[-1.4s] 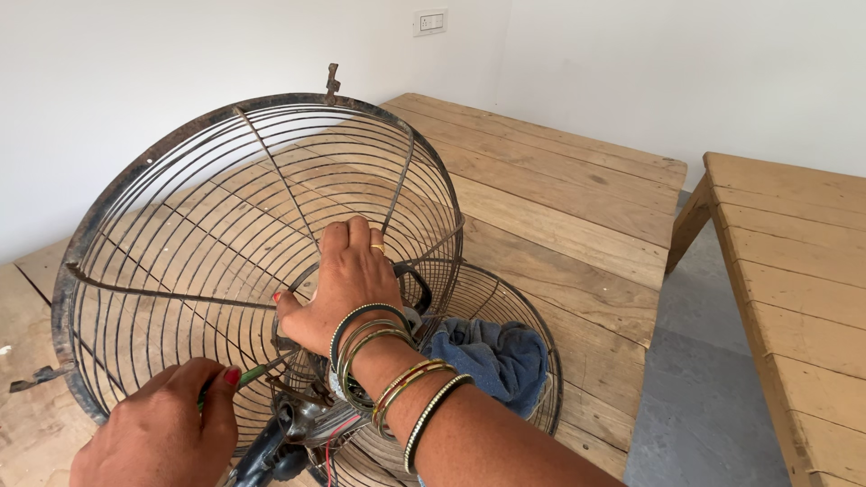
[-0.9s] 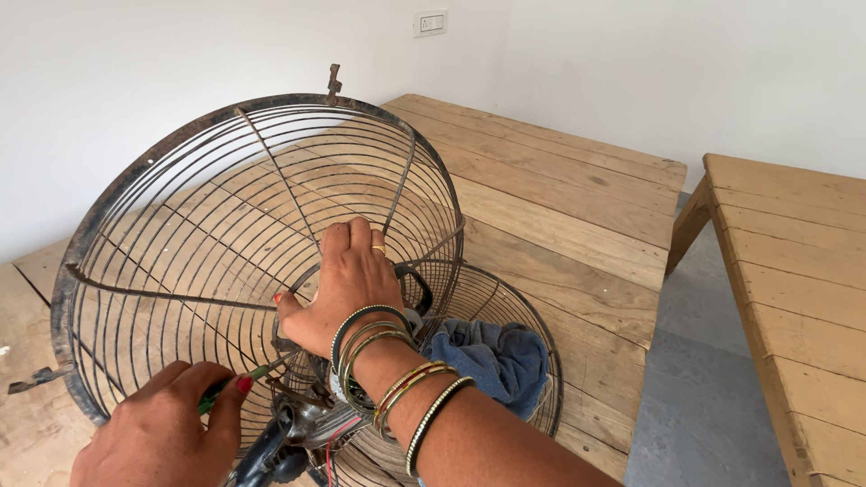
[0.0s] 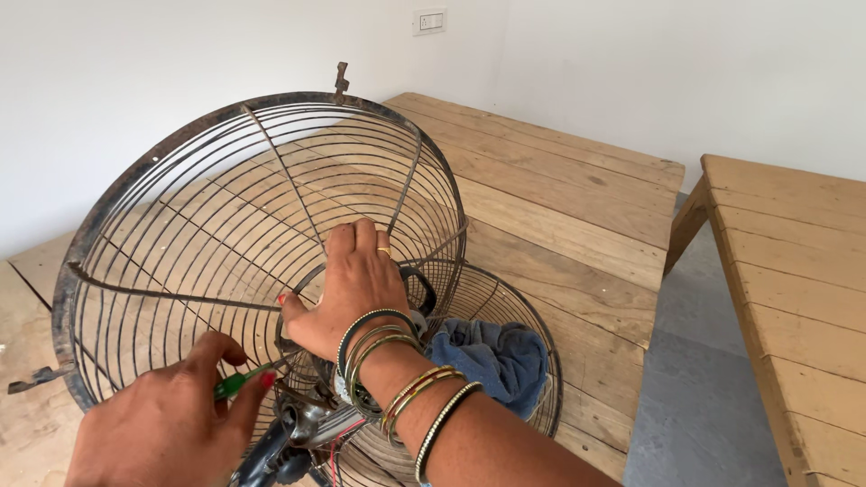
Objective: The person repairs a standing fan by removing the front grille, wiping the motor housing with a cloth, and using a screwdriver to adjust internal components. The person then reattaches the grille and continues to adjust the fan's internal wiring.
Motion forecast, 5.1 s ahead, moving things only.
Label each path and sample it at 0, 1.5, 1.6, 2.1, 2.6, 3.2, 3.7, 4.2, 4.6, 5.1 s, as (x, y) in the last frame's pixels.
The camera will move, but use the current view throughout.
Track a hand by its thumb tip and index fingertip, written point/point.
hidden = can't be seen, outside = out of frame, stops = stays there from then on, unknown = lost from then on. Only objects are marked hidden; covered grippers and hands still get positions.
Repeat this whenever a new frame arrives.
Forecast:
green-handled screwdriver: (244, 380) (256, 373) (261, 369) (266, 371) (269, 368) (275, 366) (281, 363) (252, 400) (262, 399) (255, 397)
left hand: (250, 383)/(222, 385) (259, 388)/(240, 377) (257, 391)/(241, 377) (272, 381)/(255, 379) (257, 371)/(235, 385) (261, 379)/(241, 394) (271, 371)/(245, 393) (292, 404)/(270, 409) (296, 414)/(274, 420) (278, 417)/(264, 408)

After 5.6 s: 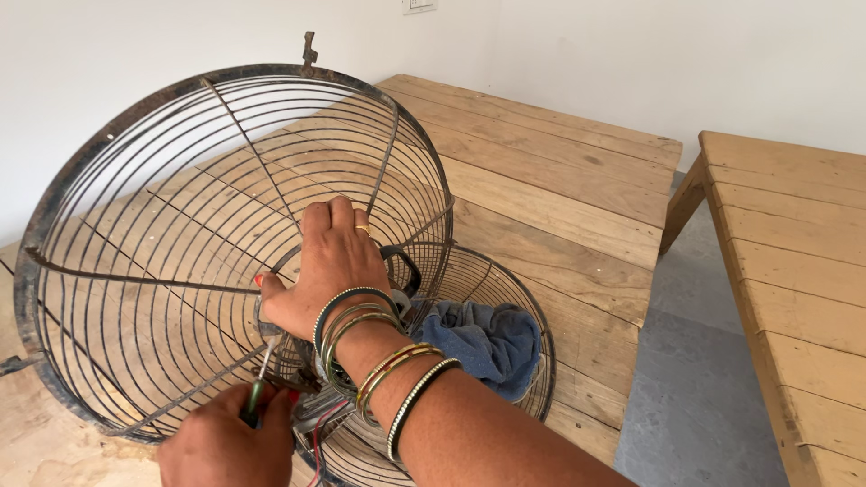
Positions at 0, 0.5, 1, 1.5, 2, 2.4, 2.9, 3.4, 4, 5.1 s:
green-handled screwdriver: (258, 384) (254, 393) (232, 369) (251, 361) (242, 347) (244, 347) (246, 350) stops
left hand: (289, 397)/(266, 400) (288, 404)/(265, 406) (226, 388)/(220, 394) (248, 375)/(236, 362) (223, 364)/(218, 351) (228, 363)/(218, 356) (232, 366)/(220, 354) (234, 371)/(220, 354) (236, 374)/(219, 358) (232, 381)/(222, 362)

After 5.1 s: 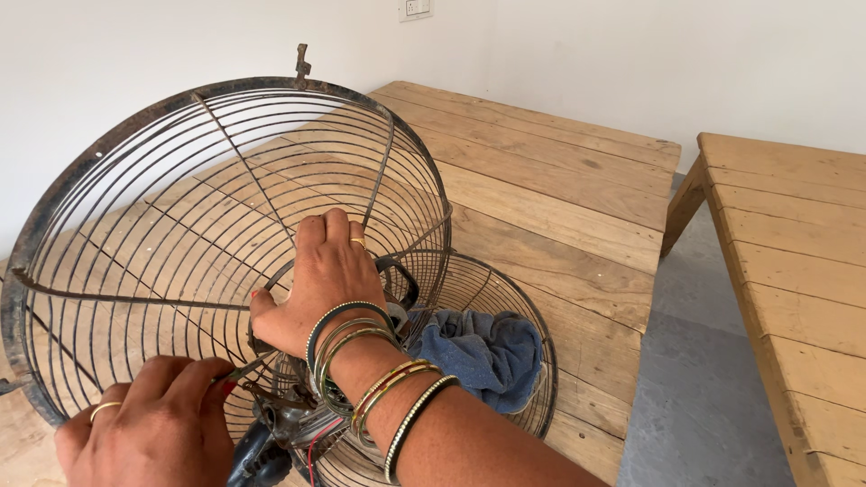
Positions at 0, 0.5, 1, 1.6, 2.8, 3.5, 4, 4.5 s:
green-handled screwdriver: (238, 373) (241, 368) (237, 373) (246, 370) (252, 366) (254, 360) (235, 372) (242, 362)
left hand: (221, 400)/(211, 380) (235, 381)/(210, 370) (243, 391)/(215, 380) (245, 385)/(219, 388) (242, 386)/(215, 392) (245, 369)/(222, 383) (225, 388)/(218, 368) (219, 380)/(213, 373)

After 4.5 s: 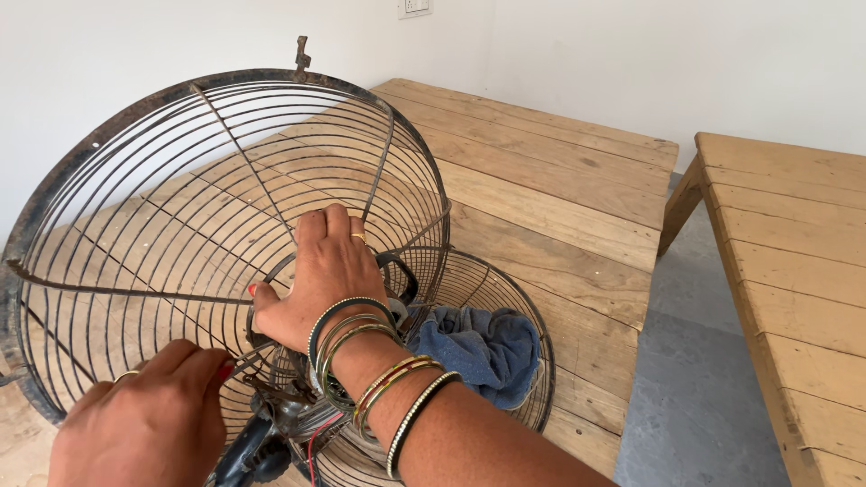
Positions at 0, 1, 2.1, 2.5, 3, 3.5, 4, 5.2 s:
green-handled screwdriver: (241, 358) (232, 368) (228, 386) (206, 374) (233, 392) (235, 379) (238, 371) (207, 365)
left hand: (217, 377)/(212, 370) (222, 390)/(205, 374) (237, 406)/(218, 391) (219, 390)/(206, 397) (235, 413)/(221, 391) (224, 410)/(222, 382) (221, 408)/(225, 374) (229, 369)/(236, 359)
right hand: (260, 294)/(307, 239) (264, 292)/(308, 238) (268, 294)/(304, 236) (267, 287)/(298, 240) (270, 287)/(302, 242) (270, 288)/(304, 242) (269, 290)/(303, 244) (274, 282)/(310, 239)

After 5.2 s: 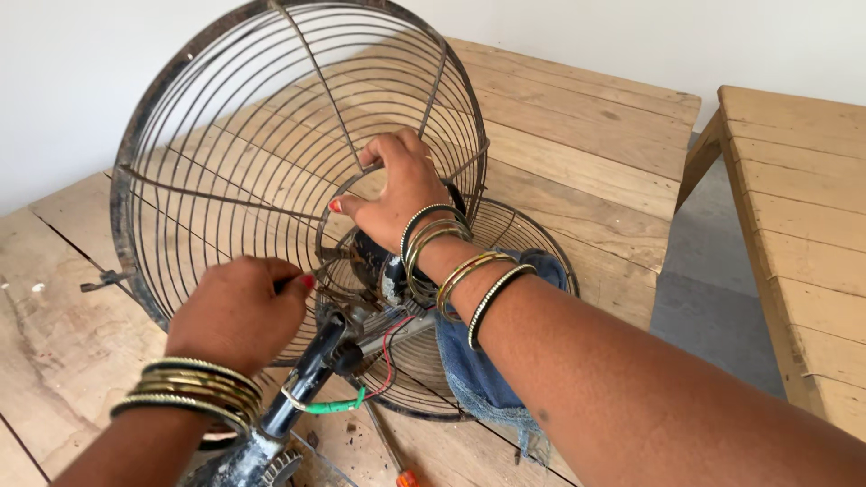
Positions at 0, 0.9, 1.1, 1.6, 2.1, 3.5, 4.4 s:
green-handled screwdriver: (283, 283) (309, 260) (322, 252) (325, 247) (327, 244) (293, 269) (319, 272)
left hand: (304, 285)/(305, 280) (324, 276)/(306, 245) (344, 272)/(331, 241) (340, 269)/(337, 254) (337, 264)/(333, 252) (330, 279)/(313, 271) (325, 280)/(316, 261)
right hand: (336, 210)/(368, 168) (331, 207)/(362, 168) (333, 205)/(361, 166) (339, 203)/(366, 152) (341, 207)/(370, 150) (333, 205)/(375, 152) (335, 217)/(358, 152)

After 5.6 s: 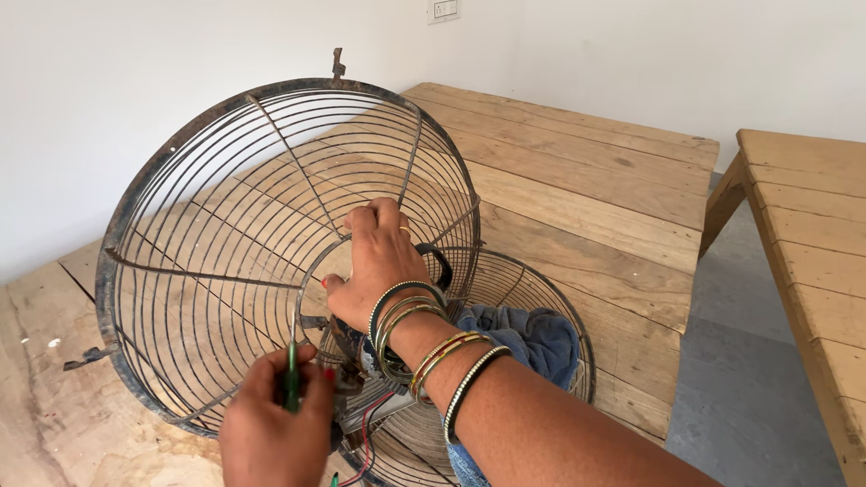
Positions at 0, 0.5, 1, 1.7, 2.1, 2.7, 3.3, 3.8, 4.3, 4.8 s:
green-handled screwdriver: (292, 363) (351, 440) (395, 475) (413, 455) (401, 419) (393, 425) (370, 414) (369, 423) (375, 420) (356, 420)
left hand: (324, 373)/(302, 359) (376, 439)/(362, 432) (405, 467)/(384, 409) (408, 451)/(395, 399) (405, 426)/(390, 415) (403, 426)/(390, 403) (385, 419)/(370, 400) (413, 423)/(366, 411) (403, 412)/(376, 414) (387, 420)/(369, 429)

